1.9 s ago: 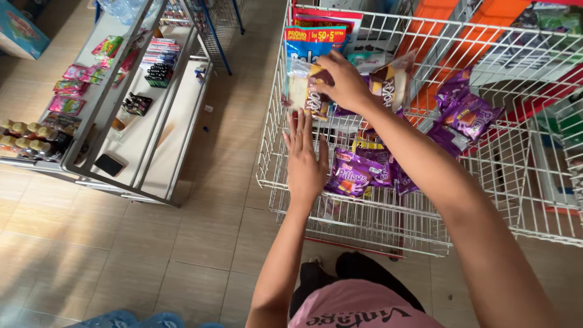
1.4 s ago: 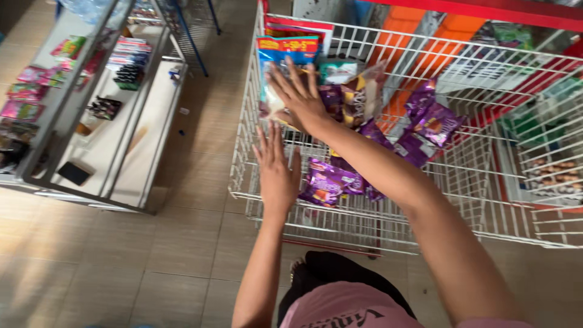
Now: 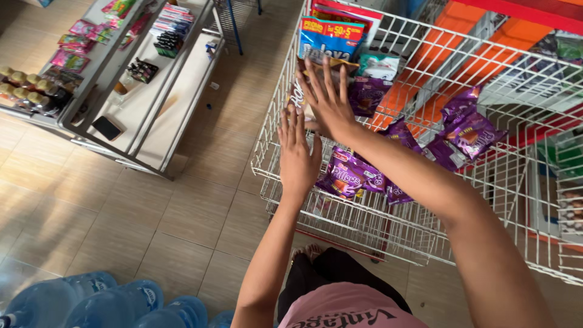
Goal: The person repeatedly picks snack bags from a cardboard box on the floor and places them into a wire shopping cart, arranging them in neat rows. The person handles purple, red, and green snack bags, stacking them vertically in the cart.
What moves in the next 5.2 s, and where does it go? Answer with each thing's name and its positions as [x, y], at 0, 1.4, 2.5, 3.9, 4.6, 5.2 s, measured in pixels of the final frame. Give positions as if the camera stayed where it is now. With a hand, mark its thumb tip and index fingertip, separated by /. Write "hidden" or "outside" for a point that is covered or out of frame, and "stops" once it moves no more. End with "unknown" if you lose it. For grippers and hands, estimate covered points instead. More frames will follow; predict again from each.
purple Pillows snack bag: [368, 96] [367, 93] [400, 91] stops
purple Pillows snack bag: [401, 135] [401, 135] [469, 137] [404, 98] [369, 103] [389, 100]
purple Pillows snack bag: [344, 175] [344, 175] [344, 175] [344, 175] [344, 175] [384, 167]
left hand: [316, 135]/[299, 109] [320, 133]/[313, 117] [394, 141]/[383, 114] [342, 128]/[330, 105] [339, 135]/[337, 126] [372, 146]/[379, 135]
right hand: [308, 111]/[297, 71] [358, 105]/[378, 44] [466, 146]/[478, 117] [401, 109]/[418, 87] [363, 108]/[391, 86] [376, 176]/[378, 152]

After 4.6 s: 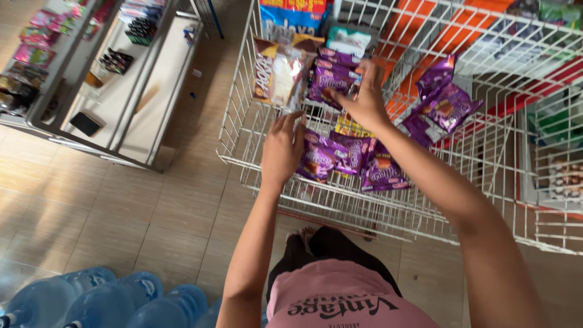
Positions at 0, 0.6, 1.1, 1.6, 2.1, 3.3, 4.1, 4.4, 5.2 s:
purple Pillows snack bag: [316, 157] [345, 152] [326, 103] [325, 99] [328, 102] [331, 92] stops
purple Pillows snack bag: [349, 153] [349, 153] [349, 153] [349, 153] [349, 153] [328, 129] [326, 116] stops
left hand: [302, 121]/[300, 112] [331, 131]/[338, 119] [308, 127]/[297, 108] [310, 127]/[304, 114] [312, 130]/[307, 116] [315, 135]/[316, 120] [279, 124]/[273, 106] [290, 122]/[280, 107] [326, 142]/[318, 124]
right hand: [331, 91]/[358, 65] [342, 161]/[342, 136] [331, 107]/[338, 80] [332, 105]/[334, 79] [332, 111]/[353, 70] [339, 130]/[350, 101] [324, 127]/[330, 93] [321, 126]/[323, 95] [396, 162]/[415, 149]

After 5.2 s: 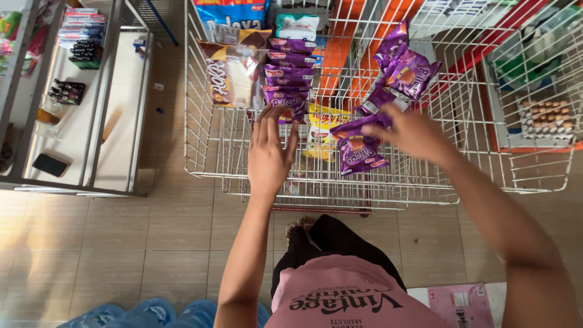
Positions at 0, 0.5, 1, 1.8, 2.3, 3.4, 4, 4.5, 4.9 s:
purple Pillows snack bag: [361, 148] [357, 131] [328, 125] [308, 95] [289, 117] [286, 113] stops
purple Pillows snack bag: [383, 102] [383, 102] [383, 102] [383, 102] [383, 102] [382, 104] [327, 129] [317, 143] [288, 137]
left hand: [294, 126]/[282, 109] [318, 137]/[304, 106] [289, 118]/[308, 114] [220, 120]/[213, 95] [285, 121]/[252, 98] [287, 124]/[277, 100] [312, 147]/[304, 130] [311, 153]/[303, 130] [244, 128]/[239, 105]
right hand: [368, 132]/[384, 116] [364, 150]/[363, 108] [351, 105]/[344, 103] [316, 99]/[315, 70] [299, 117]/[299, 94] [385, 117]/[381, 98] [345, 145]/[341, 122] [340, 148]/[331, 102] [293, 147]/[298, 128]

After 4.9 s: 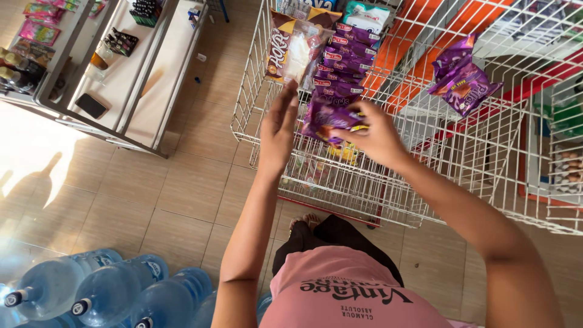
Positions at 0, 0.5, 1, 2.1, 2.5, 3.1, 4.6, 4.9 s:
purple Pillows snack bag: [466, 88] [466, 88] [460, 86] [455, 171] [471, 170] [442, 156] [440, 103] [322, 125]
purple Pillows snack bag: [453, 58] [453, 58] [459, 61] [422, 144] [426, 136] [422, 132] [316, 90] [255, 113]
left hand: [294, 101]/[293, 80] [313, 115]/[306, 94] [393, 132]/[400, 100] [423, 137]/[418, 132] [425, 127]/[428, 120] [426, 141]/[418, 131] [313, 91]/[307, 72] [240, 108]/[234, 91]
right hand: [332, 132]/[343, 115] [329, 130]/[350, 101] [439, 70]/[481, 39] [426, 175]/[408, 161] [483, 150]/[502, 126] [454, 131]/[468, 116] [450, 111]/[469, 89] [321, 142]/[325, 114]

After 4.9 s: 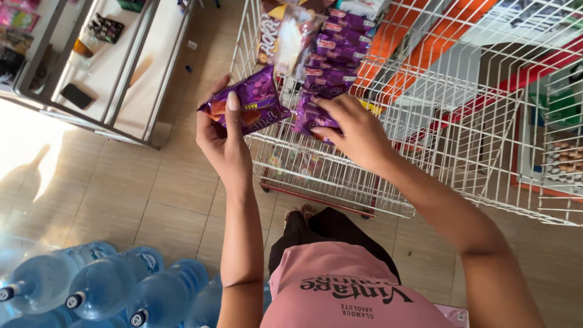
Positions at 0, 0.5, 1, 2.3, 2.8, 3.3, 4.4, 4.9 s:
purple Pillows snack bag: [246, 104] [251, 115] [328, 109] [307, 134] [322, 139] stops
left hand: [230, 98]/[224, 81] [234, 104]/[238, 88] [315, 98]/[317, 88] [271, 93]/[293, 95] [296, 82]/[302, 68] [286, 73]/[303, 70] [287, 62]/[310, 66] [286, 64]/[311, 64]
right hand: [316, 133]/[319, 105] [309, 135]/[318, 100] [333, 133]/[355, 58] [311, 150]/[311, 111] [349, 96]/[360, 75] [343, 84]/[338, 56] [381, 16]/[369, 29] [391, 28]/[379, 35]

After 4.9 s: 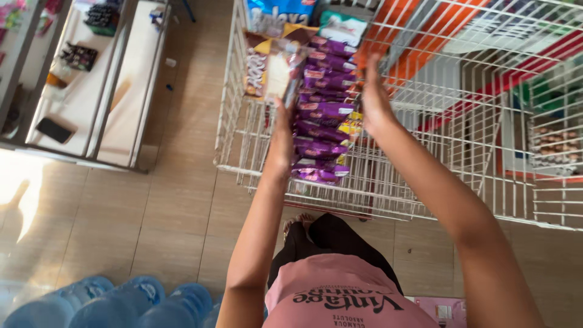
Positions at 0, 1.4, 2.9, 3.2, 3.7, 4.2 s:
red and white Happy Tos chip bag: hidden outside outside outside outside [385, 289]
left hand: [276, 101]/[300, 94] outside outside outside outside outside/[309, 310]
right hand: [377, 57]/[364, 59] outside outside outside outside [398, 284]/[398, 277]

